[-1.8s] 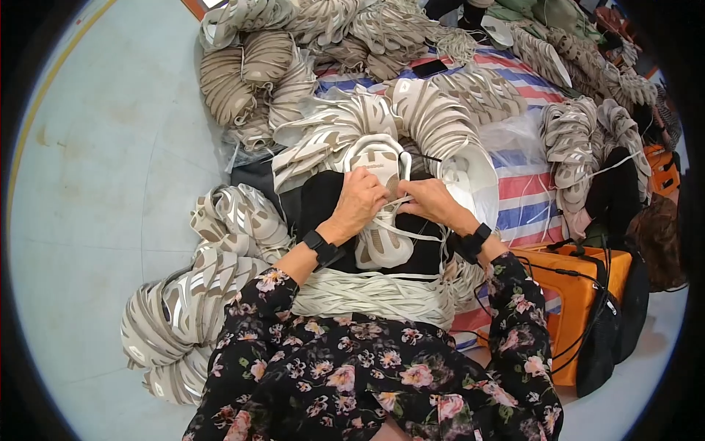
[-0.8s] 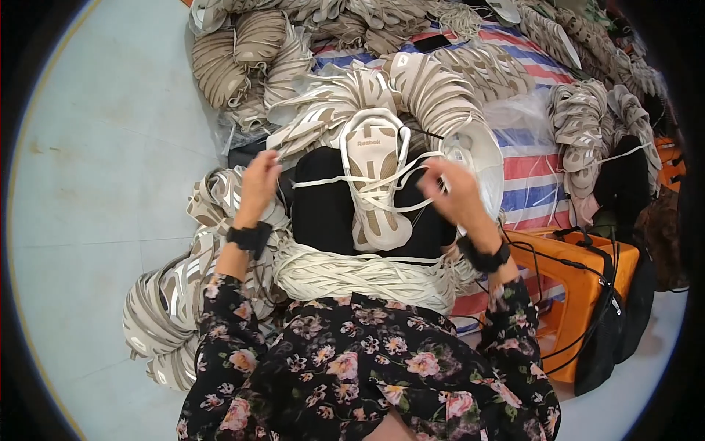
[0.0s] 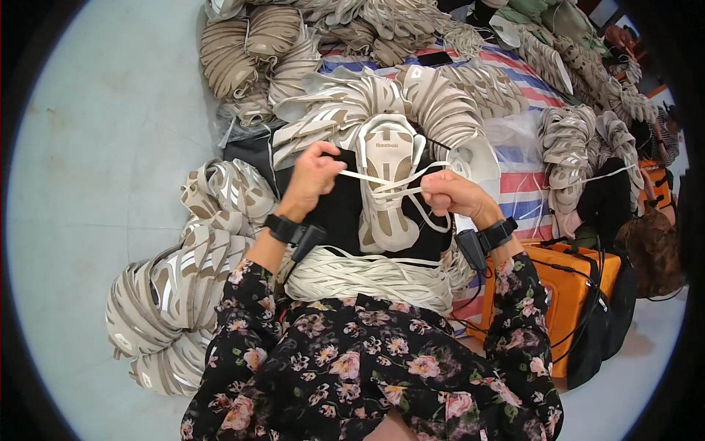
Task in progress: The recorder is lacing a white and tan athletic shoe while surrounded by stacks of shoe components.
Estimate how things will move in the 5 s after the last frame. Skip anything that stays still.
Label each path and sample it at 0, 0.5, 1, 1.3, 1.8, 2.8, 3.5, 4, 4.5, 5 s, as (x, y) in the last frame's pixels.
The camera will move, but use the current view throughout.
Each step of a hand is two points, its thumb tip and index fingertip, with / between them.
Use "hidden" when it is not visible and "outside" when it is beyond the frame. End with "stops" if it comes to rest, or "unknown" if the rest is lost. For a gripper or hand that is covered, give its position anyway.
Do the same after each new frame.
flat white shoelace: (388, 187) (376, 188) (382, 186) (381, 188) (379, 188) (373, 192) (379, 189) (384, 186) (441, 192) (390, 203)
left hand: (340, 164)/(332, 154) (145, 181)/(143, 196) (284, 166)/(278, 152) (363, 184)/(353, 178) (368, 200)/(349, 181) (365, 200)/(351, 188) (352, 188)/(341, 192) (210, 208)/(212, 204) (63, 279)/(62, 272) (76, 232)/(74, 218)
right hand: (424, 186)/(432, 199) (401, 204)/(398, 196) (401, 186)/(402, 179) (405, 191)/(401, 178) (395, 188)/(393, 178) (371, 180)/(381, 180) (398, 175)/(400, 180) (531, 149)/(536, 150) (653, 173)/(655, 170) (546, 170)/(536, 158)

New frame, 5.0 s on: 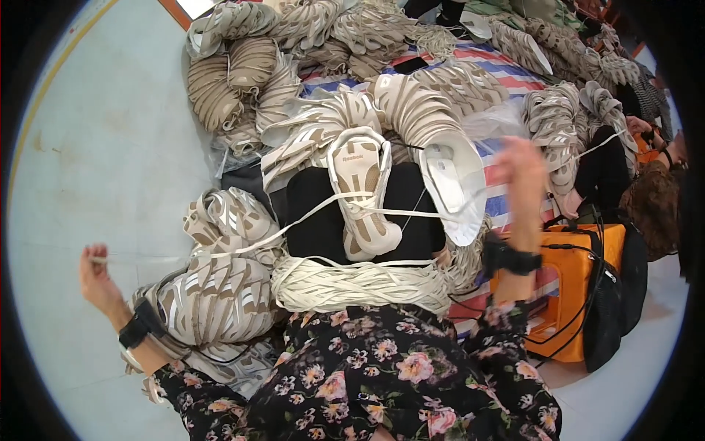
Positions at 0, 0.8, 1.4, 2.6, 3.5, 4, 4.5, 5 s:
left hand: (87, 256)/(85, 243) (377, 184)/(378, 186) (335, 194)/(338, 195) (346, 200)/(344, 199) (348, 204)/(346, 203) (353, 213)/(348, 209) (343, 203)/(336, 197) (337, 186)/(335, 184)
right hand: (524, 151)/(513, 141) (390, 190)/(390, 190) (357, 183)/(352, 178) (358, 198)/(352, 196) (371, 193)/(366, 186) (407, 161)/(395, 150) (374, 188)/(373, 178) (396, 171)/(399, 157)

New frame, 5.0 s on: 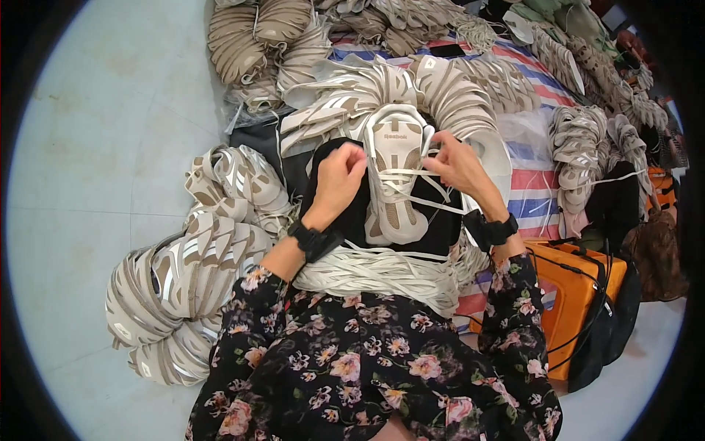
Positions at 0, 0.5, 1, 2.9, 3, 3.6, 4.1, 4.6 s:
left hand: (364, 164)/(362, 161) (413, 171)/(414, 166) (220, 147)/(217, 143) (205, 175)/(199, 170) (217, 178)/(212, 171) (382, 203)/(385, 199) (351, 161)/(350, 154) (368, 167)/(361, 172)
right hand: (429, 159)/(433, 145) (424, 173)/(424, 160) (461, 141)/(459, 136) (419, 173)/(416, 163) (422, 169)/(419, 159) (411, 179)/(416, 178) (416, 192)/(414, 187) (412, 192)/(413, 187)

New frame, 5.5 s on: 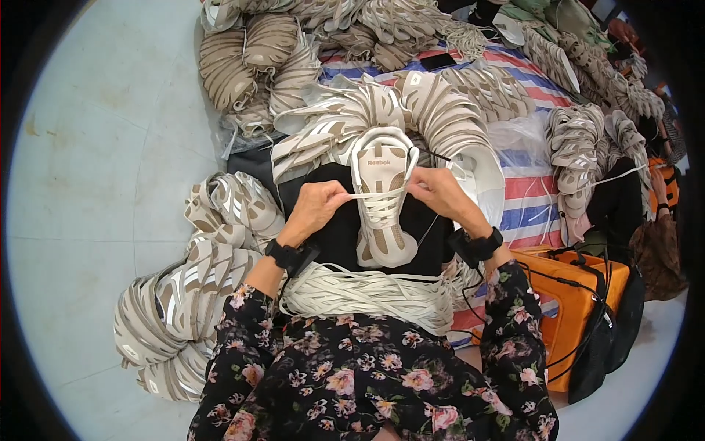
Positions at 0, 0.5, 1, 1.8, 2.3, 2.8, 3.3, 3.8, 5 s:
flat white shoelace: (381, 198) (388, 200) (405, 238) (375, 201) (384, 199) (385, 202) (380, 204) (371, 210) (385, 205)
left hand: (348, 196)/(341, 198) (166, 238)/(169, 234) (82, 286)/(80, 278) (312, 164)/(315, 163) (375, 171)/(379, 173) (392, 181)/(392, 184) (368, 166)/(372, 165) (355, 202)/(357, 206) (391, 188)/(396, 182)
right hand: (409, 188)/(413, 187) (586, 161)/(590, 163) (652, 199)/(652, 197) (414, 194)/(412, 198) (413, 191)/(410, 190) (410, 192)/(408, 192) (405, 191)/(408, 188) (372, 189)/(369, 185) (414, 178)/(410, 160)

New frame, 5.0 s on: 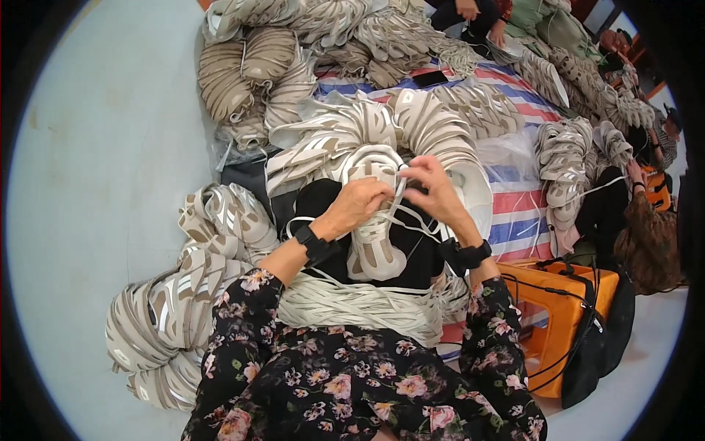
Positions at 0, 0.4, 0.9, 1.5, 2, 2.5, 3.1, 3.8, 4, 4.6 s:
flat white shoelace: (377, 219) (383, 218) (371, 216) (372, 219) (371, 220) (363, 218) (348, 219) (369, 219) stops
left hand: (384, 203)/(389, 197) (380, 201)/(381, 198) (358, 196)/(355, 191) (363, 196)/(350, 166) (361, 197)/(352, 168) (333, 178)/(334, 162) (299, 174)/(294, 153) (359, 200)/(357, 197) stops
right hand: (406, 193)/(402, 176) (403, 203)/(402, 183) (374, 201)/(371, 197) (389, 202)/(391, 200) (385, 202)/(388, 202) (383, 196)/(380, 193) (370, 208)/(370, 206) (386, 216)/(388, 214) (384, 221)/(386, 219) (383, 198)/(385, 198)

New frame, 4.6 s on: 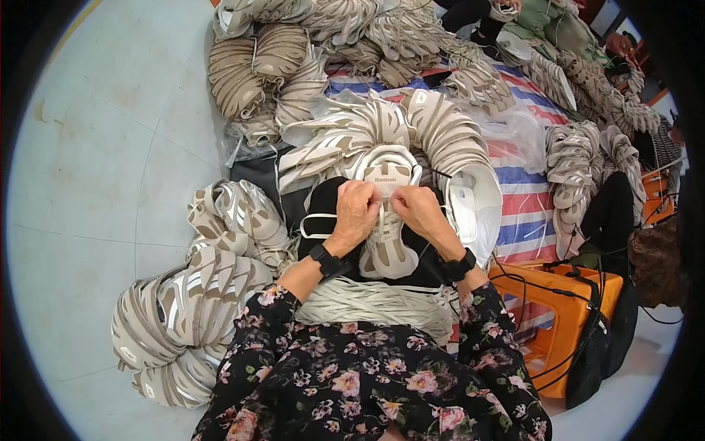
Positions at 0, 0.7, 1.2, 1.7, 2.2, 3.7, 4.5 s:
flat white shoelace: (383, 222) (385, 221) (392, 216) (395, 215) (386, 205) stops
left hand: (376, 200)/(375, 197) (377, 198)/(376, 193) (367, 205)/(364, 201) (376, 207)/(377, 204) (253, 182)/(254, 177) (310, 197)/(303, 181) (374, 214)/(371, 205)
right hand: (396, 198)/(398, 198) (397, 202)/(396, 198) (422, 184)/(421, 174) (429, 176)/(431, 167) (494, 167)/(498, 168) (408, 196)/(411, 192) (431, 188)/(433, 177)

